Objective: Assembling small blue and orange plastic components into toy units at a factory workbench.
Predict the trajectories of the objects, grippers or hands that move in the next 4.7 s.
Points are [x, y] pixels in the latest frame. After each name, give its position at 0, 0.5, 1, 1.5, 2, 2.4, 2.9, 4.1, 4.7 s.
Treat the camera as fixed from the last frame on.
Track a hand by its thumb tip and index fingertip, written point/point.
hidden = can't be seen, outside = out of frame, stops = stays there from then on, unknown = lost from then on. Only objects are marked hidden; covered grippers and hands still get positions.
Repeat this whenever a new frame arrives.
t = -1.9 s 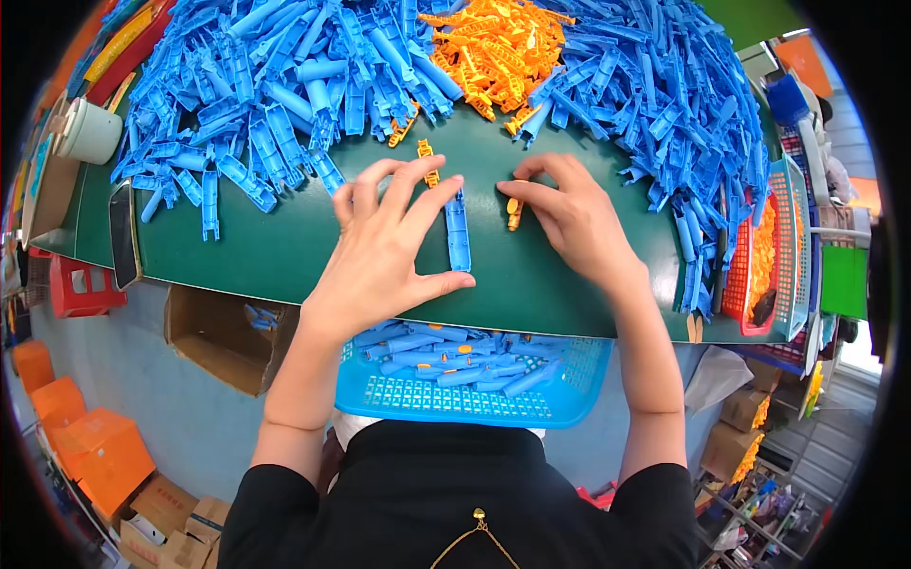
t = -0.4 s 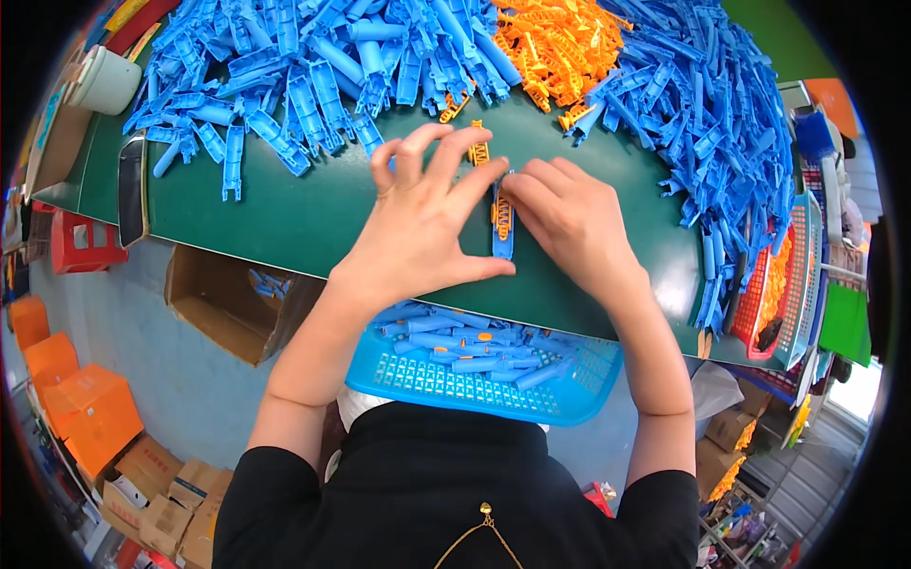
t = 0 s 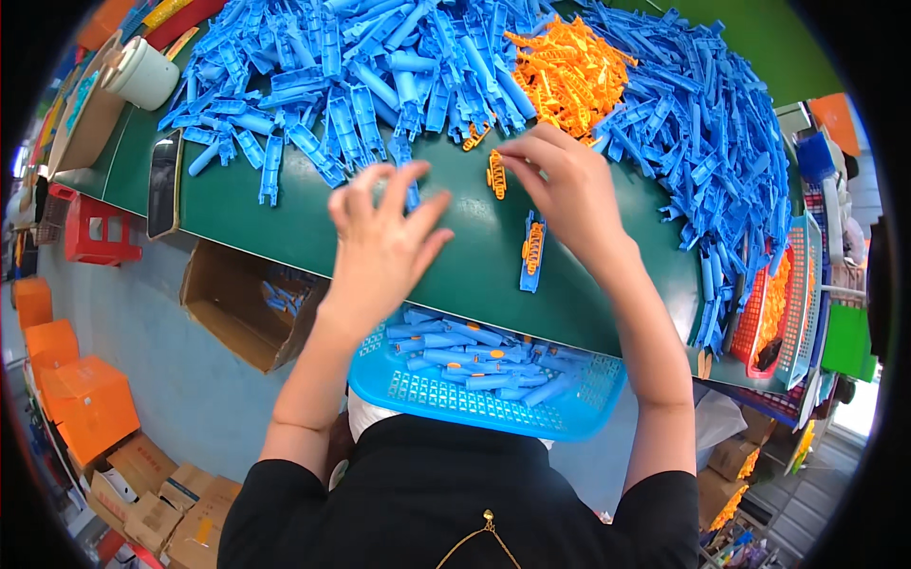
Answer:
blue plastic shell: [406, 171] [451, 223] [454, 232] [529, 255] [544, 256] stops
orange ribbed insert: [497, 174] [493, 181] [453, 224] [528, 251] [544, 252] [544, 252] [544, 252] [544, 252] hidden
orange ribbed insert: hidden hidden hidden hidden hidden [534, 157] [547, 169] [563, 181] [544, 302]
orange ribbed insert: hidden hidden hidden hidden [529, 148] [517, 189] stops
left hand: [438, 237]/[441, 204] [452, 269]/[449, 234] [463, 267]/[448, 182] [372, 170]/[354, 123] [462, 245]/[473, 186] [431, 209]/[442, 192] [435, 200]/[440, 175] [461, 243]/[466, 226] [457, 253]/[482, 232]
right hand: [511, 168]/[511, 157] [509, 170]/[509, 163] [465, 210]/[465, 200] [549, 242]/[546, 235] [539, 151]/[552, 147] [537, 179]/[541, 155] [576, 182]/[578, 168] [573, 176]/[577, 172] [557, 291]/[560, 287]

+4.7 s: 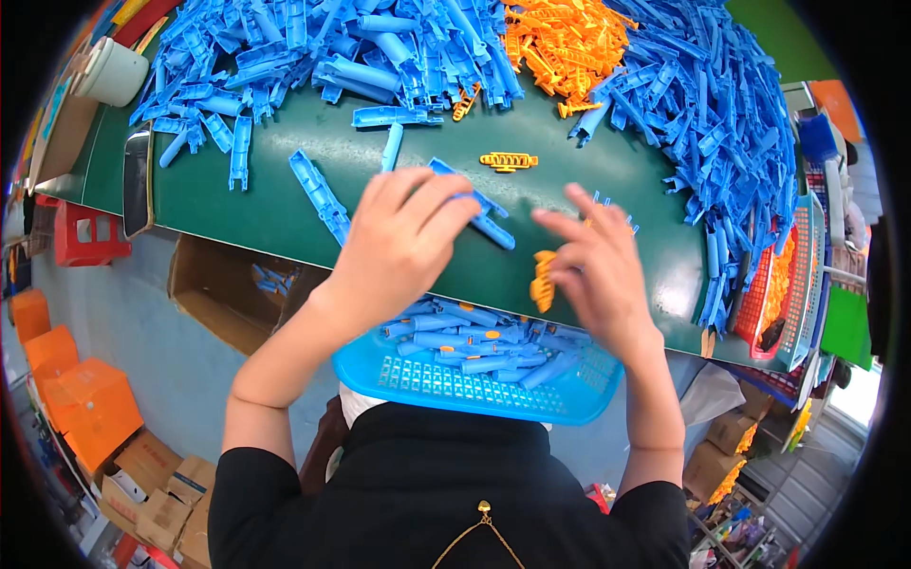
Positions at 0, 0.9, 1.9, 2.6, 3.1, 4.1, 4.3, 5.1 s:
blue plastic shell: [488, 228] [518, 255] stops
orange ribbed insert: [542, 280] [540, 244] [518, 250] stops
blue plastic shell: [467, 188] [462, 229] [462, 224] [478, 214] [473, 213] [473, 214] [475, 215] [484, 217]
orange ribbed insert: [508, 161] [508, 161] [508, 161] [515, 170] [492, 165] [467, 208] [465, 209] [481, 217]
left hand: [445, 228]/[471, 205] [465, 275]/[477, 181] [448, 277]/[472, 194] [478, 260]/[479, 163] [478, 257]/[463, 164] [480, 251]/[464, 151] unknown
right hand: [556, 267]/[560, 264] [550, 233]/[557, 225] [544, 218]/[542, 206] [537, 165]/[515, 144] [511, 152]/[512, 142] [481, 187]/[482, 179] [481, 188]/[482, 180] [493, 201]/[491, 192]

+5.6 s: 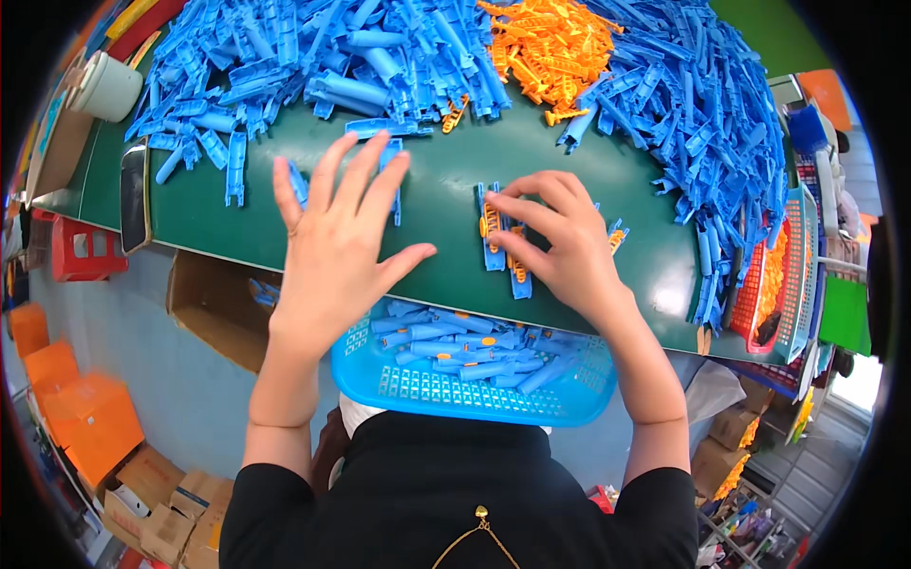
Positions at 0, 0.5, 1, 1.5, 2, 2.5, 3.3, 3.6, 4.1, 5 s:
blue plastic shell: [491, 228] [536, 241] stops
orange ribbed insert: [490, 223] [536, 236] stops
blue plastic shell: [391, 181] [471, 224] [471, 223] [465, 237] [461, 274] [467, 277] [520, 271] stops
orange ribbed insert: [565, 115] [546, 121] [506, 154] [506, 164] [515, 264] [466, 272] [519, 266] stops
blue plastic shell: [298, 185] [298, 185] [298, 185] [298, 185] [298, 185] [298, 185] [341, 183] [381, 205] [454, 248] [450, 224]
orange ribbed insert: hidden hidden hidden hidden hidden hidden [534, 84] [515, 115] [489, 159] [507, 161]
blue plastic shell: [387, 128] [387, 128] [387, 128] [387, 128] [387, 128] [387, 128] [387, 128] [352, 155] [343, 159] [343, 159]
left hand: [415, 244]/[404, 163] [470, 275]/[469, 192] [475, 271]/[465, 171] [460, 262]/[465, 206] [461, 285]/[466, 220] [466, 311]/[477, 220] [308, 194]/[324, 161] [324, 187]/[325, 147] [453, 289]/[464, 215] [456, 271]/[463, 159]
right hand: [504, 239]/[499, 202] [553, 121]/[557, 112] [512, 154]/[511, 144] [517, 147]/[519, 143] [533, 250]/[541, 242] [481, 253]/[479, 243] [544, 95]/[546, 85] [536, 121]/[530, 107] [534, 163]/[528, 150] [507, 152]/[509, 140]

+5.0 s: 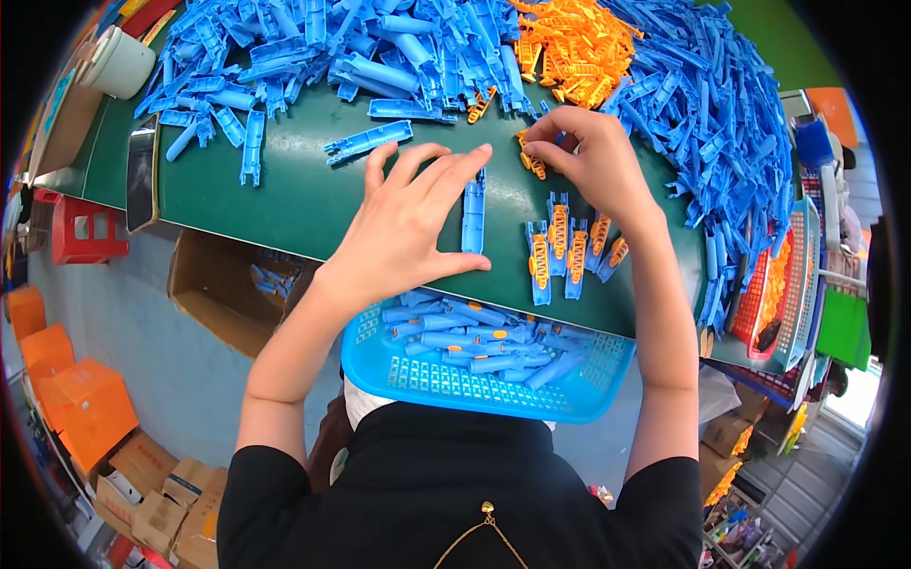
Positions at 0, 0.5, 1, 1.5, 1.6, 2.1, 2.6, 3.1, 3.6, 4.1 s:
blue plastic shell: [474, 213] [479, 219] [480, 224] [499, 248] stops
orange ribbed insert: [531, 155] [477, 213] [478, 217] [500, 242] stops
blue plastic shell: [367, 142] [367, 142] [367, 142] [378, 138] [387, 158] [432, 183] [426, 189] [430, 191] [445, 203] [445, 203]
orange ribbed insert: hidden hidden hidden hidden [569, 95] [499, 158] [498, 161] [479, 149] [497, 148] [491, 162]
left hand: [475, 261]/[491, 150] [480, 264]/[480, 139] [481, 274]/[486, 152] [378, 166]/[375, 138] [376, 175]/[383, 162] [416, 203]/[424, 167] [395, 186]/[424, 169] [446, 231]/[420, 141] [450, 245]/[447, 149] [453, 245]/[448, 152]
right hand: [531, 147]/[533, 135] [489, 196]/[494, 188] [496, 212]/[493, 201] [573, 83]/[577, 69] [574, 82]/[580, 70] [525, 162]/[521, 150] [519, 151]/[515, 141] [506, 143]/[501, 139] [522, 117]/[530, 114] [509, 156]/[483, 136]

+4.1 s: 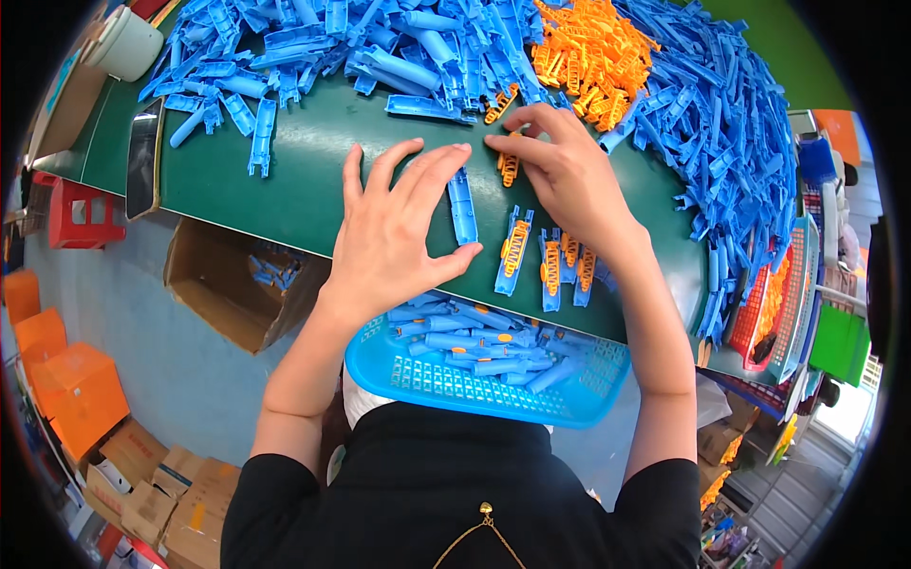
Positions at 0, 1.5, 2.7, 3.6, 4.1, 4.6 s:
blue plastic shell: [461, 205] [467, 208] [534, 253] stops
orange ribbed insert: [508, 165] [468, 203] [532, 235] stops
blue plastic shell: [428, 108] [428, 108] [476, 196] [477, 212] [525, 253] [525, 253]
orange ribbed insert: [501, 104] [501, 104] [508, 136] [477, 207] [522, 243] [522, 243]
left hand: [465, 246]/[468, 153] [466, 247]/[463, 137] [469, 241]/[463, 189] [478, 248]/[489, 135] [517, 165]/[550, 142] [494, 177]/[504, 154]
right hand: [526, 160]/[501, 139] [471, 181]/[471, 171] [520, 118]/[523, 110] [489, 187]/[493, 177] [593, 170]/[589, 158] [606, 110]/[605, 92]

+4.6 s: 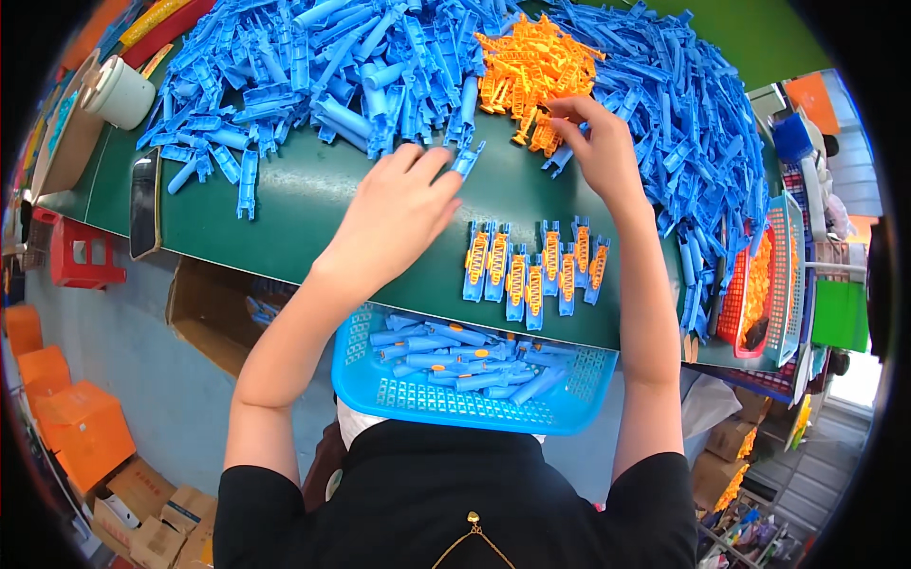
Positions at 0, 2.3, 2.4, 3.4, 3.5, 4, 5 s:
blue plastic shell: [464, 162] [431, 218] [440, 246] hidden hidden hidden hidden
orange ribbed insert: [545, 132] [431, 213] [439, 239] hidden hidden hidden hidden
blue plastic shell: hidden hidden hidden hidden hidden [397, 182] [444, 271]
orange ribbed insert: hidden hidden hidden [478, 171] [482, 178] [484, 225] [505, 270]
orange ribbed insert: hidden [525, 125] [525, 125] [457, 187] [436, 209] stops
left hand: [449, 204]/[455, 182] [440, 255]/[441, 155] [440, 285]/[453, 189] [368, 197]/[380, 162] [373, 218]/[393, 179] [379, 219]/[388, 188] [442, 326]/[449, 259]
right hand: [553, 126]/[551, 108] [457, 218]/[452, 178] [460, 274]/[459, 212] [514, 167]/[500, 157] [520, 166]/[510, 157] [486, 214]/[485, 205] [515, 252]/[521, 246]

